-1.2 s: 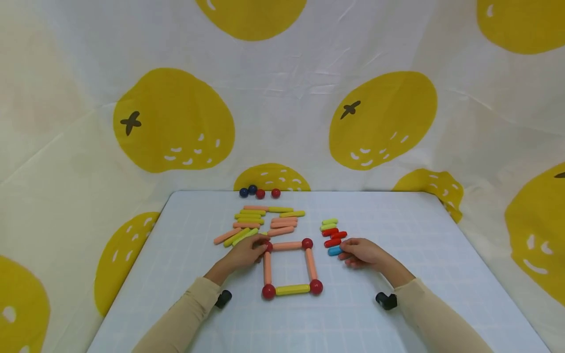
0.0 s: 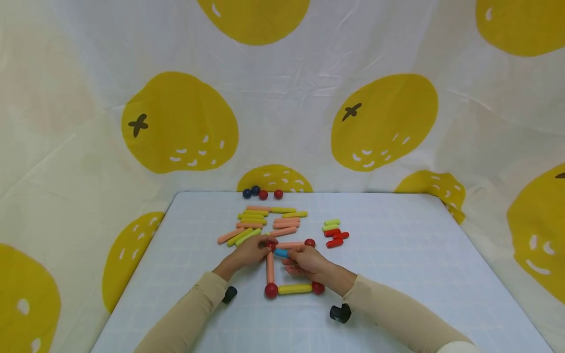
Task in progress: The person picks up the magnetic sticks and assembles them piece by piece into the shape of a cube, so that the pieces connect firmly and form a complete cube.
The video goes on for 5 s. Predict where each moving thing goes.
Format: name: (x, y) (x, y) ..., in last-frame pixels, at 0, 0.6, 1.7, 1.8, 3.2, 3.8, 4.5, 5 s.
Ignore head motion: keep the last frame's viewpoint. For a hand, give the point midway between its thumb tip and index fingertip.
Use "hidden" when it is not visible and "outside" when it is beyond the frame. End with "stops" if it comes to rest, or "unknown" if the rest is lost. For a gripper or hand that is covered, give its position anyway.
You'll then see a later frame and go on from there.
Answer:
long pink magnetic stick: (284, 231) (284, 231) (284, 231) (284, 231) (310, 230) (307, 221) (308, 249) (306, 248)
long yellow-green magnetic stick: (266, 235) (266, 235) (266, 235) (266, 235) (283, 236) stops
left hand: (273, 249) (274, 252) (278, 262) (277, 262) (278, 260) (278, 260) (280, 252) (281, 252)
right hand: (286, 256) (281, 260) (296, 239) (299, 232) (317, 228) (314, 221) (315, 251) (314, 251)

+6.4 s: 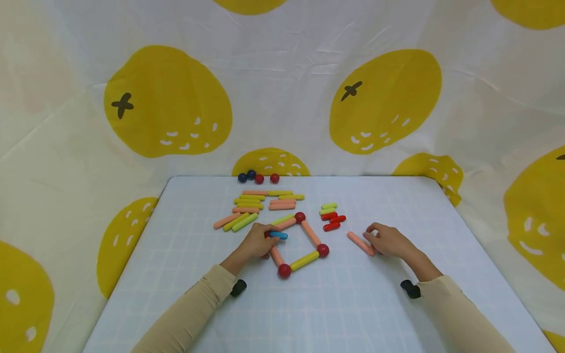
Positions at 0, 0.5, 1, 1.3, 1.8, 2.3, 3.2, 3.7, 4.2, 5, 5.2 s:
square frame of magnetic sticks and red balls: (294, 243) (294, 243) (294, 243) (294, 243) (294, 243) (294, 243) (295, 245) (295, 257) stops
long pink magnetic stick: (360, 243) (353, 245) (339, 231) (314, 235) (302, 236) (302, 238) (302, 247) (301, 260) stops
right hand: (365, 238) (361, 255) (348, 235) (323, 236) (311, 238) (309, 246) (308, 257) (302, 243) (297, 215) (289, 212) (290, 211)

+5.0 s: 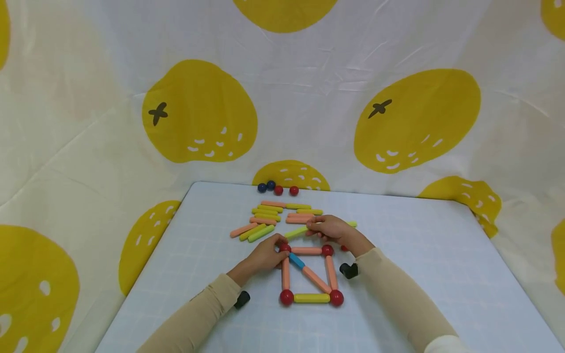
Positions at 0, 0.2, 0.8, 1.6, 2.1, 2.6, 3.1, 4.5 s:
long yellow-green magnetic stick: (298, 232) (299, 230) (289, 237) (284, 238) (286, 238) (286, 239) (286, 239) (289, 232)
red magnetic ball: (294, 191) (294, 191) (294, 191) (294, 191) (294, 191) (294, 191) (292, 191) (290, 218)
right hand: (307, 226) (308, 224) (288, 232) (281, 243) (298, 211) (300, 186) (290, 192) (290, 218)

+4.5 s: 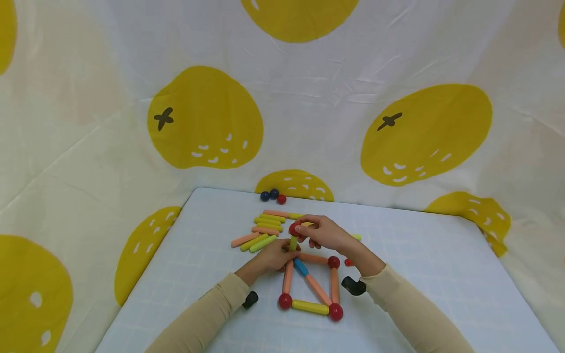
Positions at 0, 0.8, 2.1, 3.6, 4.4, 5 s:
long yellow-green magnetic stick: (263, 243) (263, 243) (269, 247) (289, 255) (291, 252) (292, 245)
left hand: (298, 255) (297, 254) (262, 254) (288, 266) (290, 262) (265, 216)
right hand: (295, 229) (291, 246) (293, 246) (289, 244) (292, 227) (291, 230)

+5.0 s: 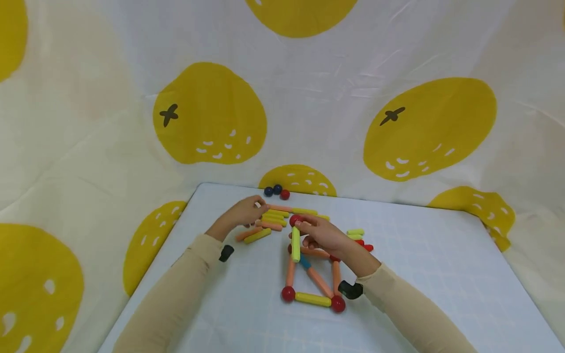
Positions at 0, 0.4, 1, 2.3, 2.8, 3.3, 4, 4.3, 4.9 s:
long yellow-green magnetic stick: (296, 244) (296, 244) (296, 244) (296, 244) (296, 244) (289, 236) stops
dark blue magnetic ball: (268, 191) (268, 190) hidden (263, 242) (281, 256) (285, 255) stops
left hand: (269, 210) (267, 182) (271, 192) (267, 240) (283, 257) (289, 254) (288, 239) (290, 239) (292, 240)
right hand: (294, 224) (293, 224) (294, 224) (291, 217) (289, 216) (288, 217) (288, 218) (288, 219) (326, 212)

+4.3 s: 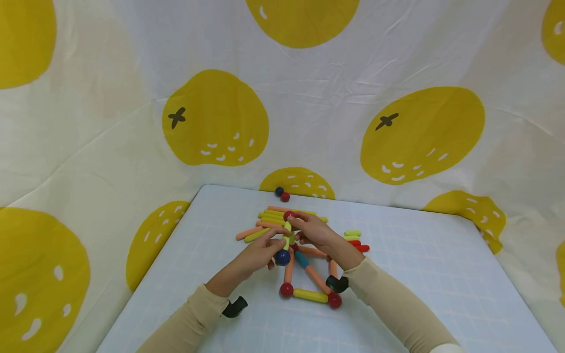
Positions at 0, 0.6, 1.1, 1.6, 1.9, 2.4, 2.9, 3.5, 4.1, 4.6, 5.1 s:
long pink magnetic stick: hidden (306, 226) (306, 226) (307, 227) (316, 220) (310, 248) (306, 262) (295, 270) (288, 275) stops
left hand: (287, 240) (290, 241) (289, 241) (288, 241) (288, 241) (288, 238) (289, 238) (290, 236) (292, 242) (291, 237) (286, 225)
right hand: (286, 220) (323, 214) (314, 227) (314, 230) (323, 224) (318, 250) (308, 265) (292, 278) (283, 289) (290, 288) (328, 278)

